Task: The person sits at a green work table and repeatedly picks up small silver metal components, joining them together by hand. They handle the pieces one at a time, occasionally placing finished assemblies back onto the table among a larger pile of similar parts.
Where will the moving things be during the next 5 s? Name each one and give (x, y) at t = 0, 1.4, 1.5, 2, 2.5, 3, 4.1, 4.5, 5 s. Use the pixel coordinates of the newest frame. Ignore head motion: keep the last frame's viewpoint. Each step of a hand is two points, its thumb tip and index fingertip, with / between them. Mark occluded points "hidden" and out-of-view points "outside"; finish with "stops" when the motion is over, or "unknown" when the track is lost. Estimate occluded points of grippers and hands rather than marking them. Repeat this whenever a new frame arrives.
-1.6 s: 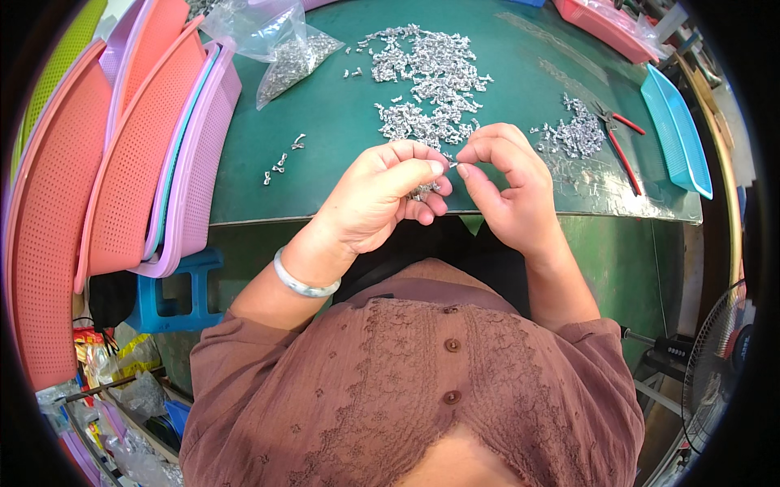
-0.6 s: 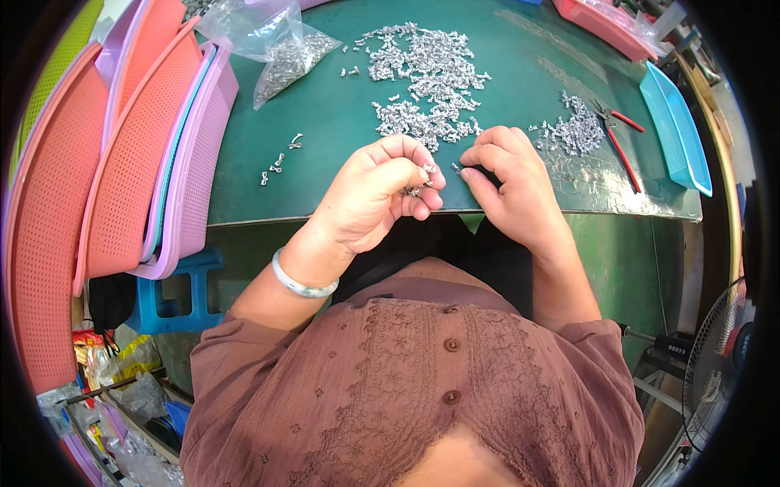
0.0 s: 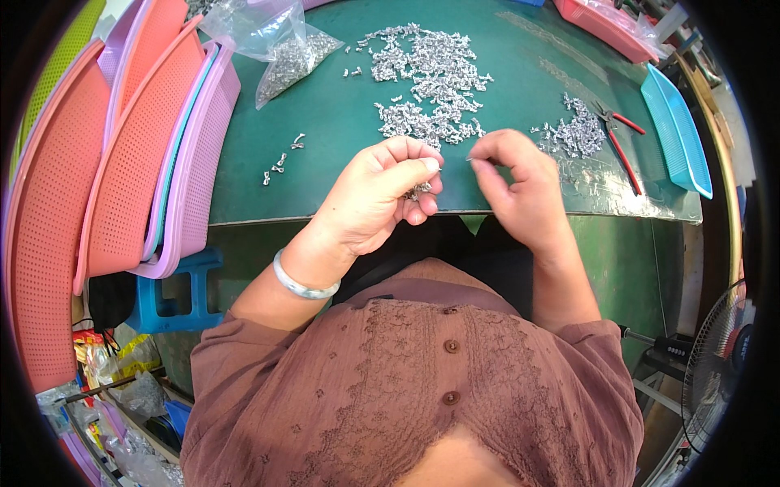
bunch of small silver metal clasps: (417, 190) (390, 198) (393, 200) (392, 198) (391, 195) stops
small silver metal piece: hidden (447, 180) (447, 176) (433, 179) (428, 181) hidden hidden hidden hidden
small silver metal piece: hidden hidden hidden hidden (436, 172) (435, 172) (406, 173) (400, 173) hidden
left hand: (428, 159)/(437, 162) (404, 169)/(415, 165) (409, 170)/(419, 168) (422, 168)/(425, 181) (417, 173)/(420, 178) (392, 164)/(410, 159) (394, 168)/(401, 174) (380, 166)/(386, 170) (391, 167)/(392, 163)
right hand: (483, 164)/(482, 155) (460, 177)/(458, 171) (460, 176)/(459, 171) (448, 181)/(447, 170) (462, 180)/(458, 174) (448, 174)/(451, 169) (469, 171)/(456, 167) (459, 175)/(462, 170) (463, 172)/(463, 166)

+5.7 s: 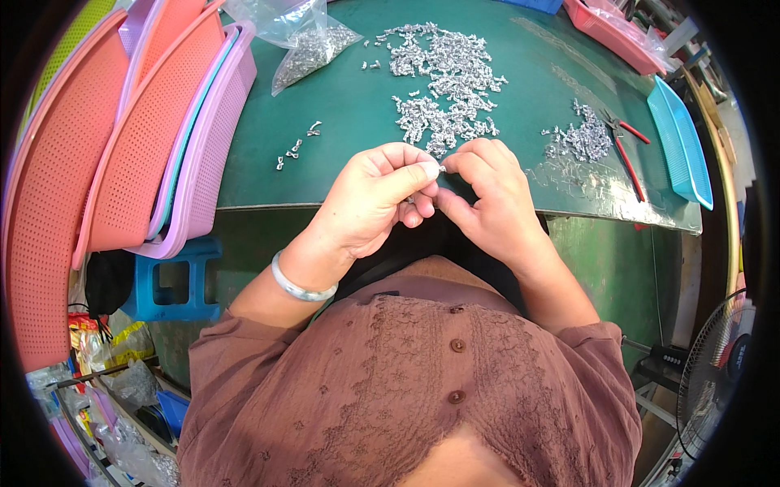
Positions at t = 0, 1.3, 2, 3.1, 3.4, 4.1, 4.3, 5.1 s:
bunch of small silver metal clasps: (408, 198) (414, 245) (418, 251) (427, 248) (430, 247) (419, 178) (425, 183) (402, 167)
small silver metal piece: hidden (437, 208) (443, 219) (444, 230) (440, 226) hidden hidden hidden
small silver metal piece: hidden hidden (451, 175) (452, 180) (454, 180) (456, 155) (454, 155) (415, 158)
left hand: (430, 162)/(433, 168) (425, 209)/(438, 221) (434, 221)/(437, 227) (442, 237)/(439, 231) (431, 225)/(434, 229) (428, 147)/(444, 154) (442, 146)/(447, 154) (404, 144)/(419, 139)
right hand: (443, 189)/(450, 172) (448, 211)/(447, 203) (463, 185)/(464, 175) (462, 183)/(466, 179) (464, 182)/(468, 178) (468, 160)/(472, 150) (465, 159)/(469, 148) (471, 161)/(474, 155)

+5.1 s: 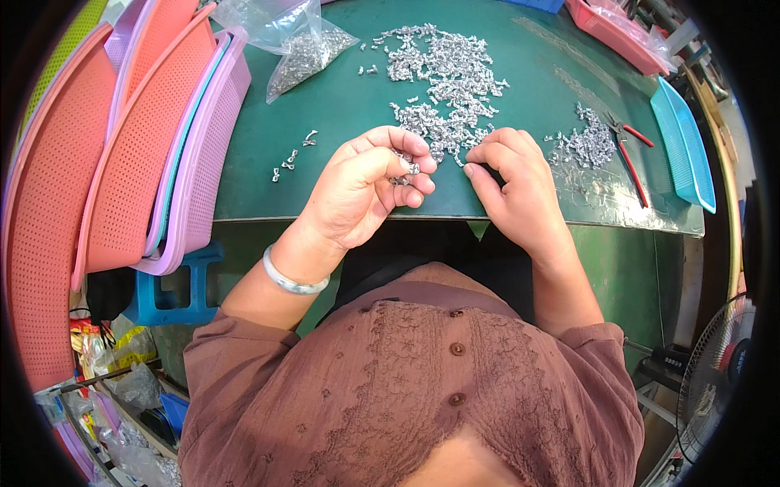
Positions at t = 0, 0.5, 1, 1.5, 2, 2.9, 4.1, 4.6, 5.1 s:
bunch of small silver metal clasps: (401, 178) (412, 184) (417, 188) (414, 185) (410, 182) (409, 180) (421, 198) (415, 187) (409, 175)
small silver metal piece: (459, 162) (456, 159) (446, 163) (444, 166) hidden hidden hidden hidden hidden
small silver metal piece: hidden hidden hidden hidden hidden (479, 157) (451, 174) (451, 172) hidden
left hand: (403, 154)/(419, 148) (425, 152)/(434, 156) (435, 154)/(437, 162) (433, 161)/(434, 162) (421, 161)/(425, 155) (422, 149)/(435, 159) (445, 165)/(451, 175) (444, 172)/(448, 174) (416, 145)/(431, 152)
right hand: (472, 169)/(475, 164) (465, 167)/(468, 160) (460, 173)/(451, 157) (481, 169)/(480, 163) (470, 165)/(471, 161) (482, 165)/(485, 156) (464, 179)/(468, 171) (475, 173)/(479, 161) (469, 169)/(469, 162)

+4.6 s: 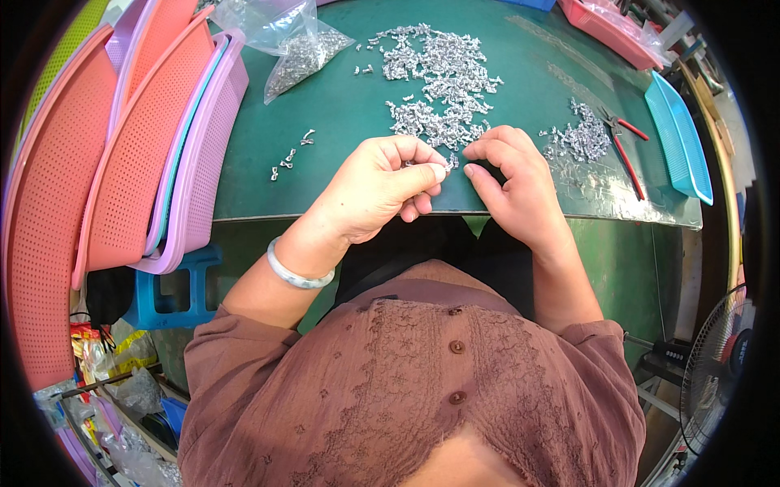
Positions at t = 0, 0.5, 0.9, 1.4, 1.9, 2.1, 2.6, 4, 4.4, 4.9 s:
left hand: (440, 167)/(444, 170) (412, 142)/(427, 148) (436, 147)/(445, 159) (438, 155)/(439, 163) (427, 153)/(429, 156) (412, 151)/(423, 146) (438, 149)/(445, 160) (416, 152)/(426, 149) (439, 152)/(446, 158) (449, 168)/(448, 173)

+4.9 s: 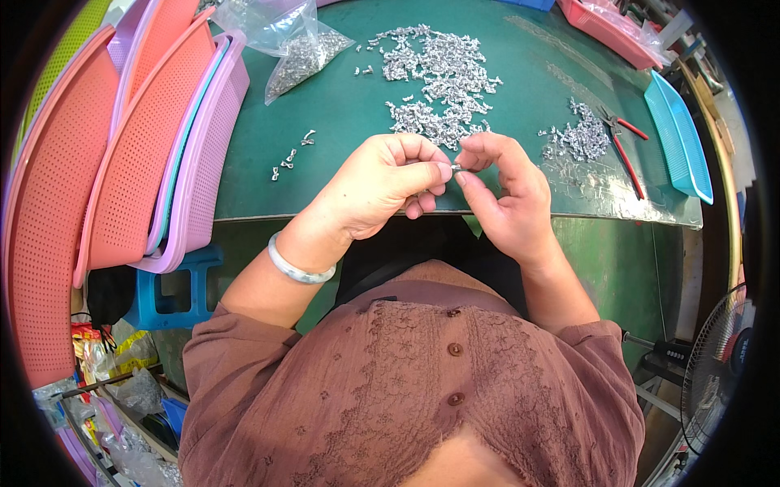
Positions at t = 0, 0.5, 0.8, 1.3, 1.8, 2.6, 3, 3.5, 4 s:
bunch of small silver metal clasps: hidden hidden hidden (395, 171) (376, 162) (394, 183) (394, 176) (390, 165) (391, 164)
small silver metal piece: hidden hidden hidden hidden (417, 172) (428, 155) hidden hidden hidden
small silver metal piece: hidden hidden hidden hidden hidden hidden (431, 174) (429, 172) (483, 144)
left hand: (449, 167)/(448, 173) (443, 169)/(440, 168) (440, 169)/(435, 166) (409, 144)/(407, 146) (387, 132)/(390, 128) (416, 152)/(420, 157) (405, 150)/(417, 149) (399, 134)/(412, 139) (403, 135)/(418, 139)
right hand: (465, 174)/(468, 149) (467, 172)/(465, 160) (460, 176)/(458, 164) (455, 176)/(452, 165) (424, 177)/(430, 172) (437, 168)/(434, 154) (445, 176)/(442, 167) (440, 175)/(439, 170) (492, 151)/(492, 145)

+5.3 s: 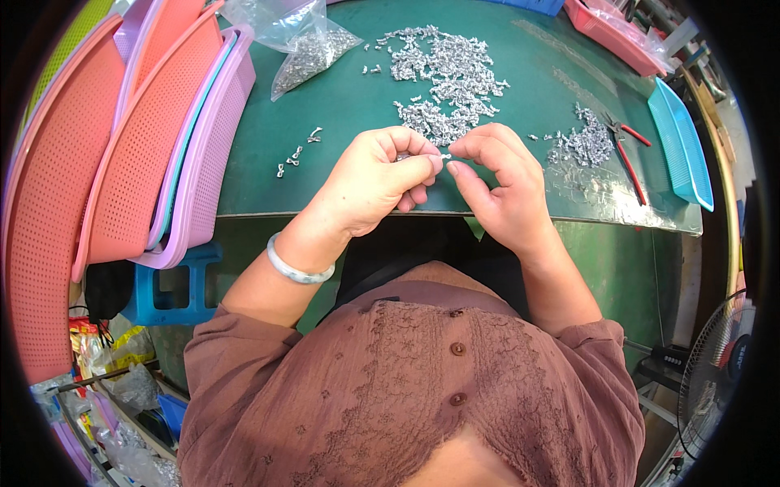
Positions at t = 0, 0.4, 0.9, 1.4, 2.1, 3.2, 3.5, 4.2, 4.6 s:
bunch of small silver metal clasps: (403, 158) (404, 160) (404, 161) (404, 159) (382, 137) hidden hidden hidden hidden
left hand: (439, 157)/(437, 163) (436, 162)/(439, 162) (437, 165)/(439, 161) (439, 159)/(439, 163) (389, 109)/(393, 108) outside outside (445, 90)/(444, 87) (445, 125)/(457, 122)
right hand: (458, 167)/(461, 155) (457, 168)/(460, 156) (457, 168)/(461, 160) (456, 170)/(459, 162) (449, 185)/(458, 171) (446, 191)/(458, 182) (451, 187)/(459, 181) (495, 147)/(495, 137) (486, 117)/(484, 107)

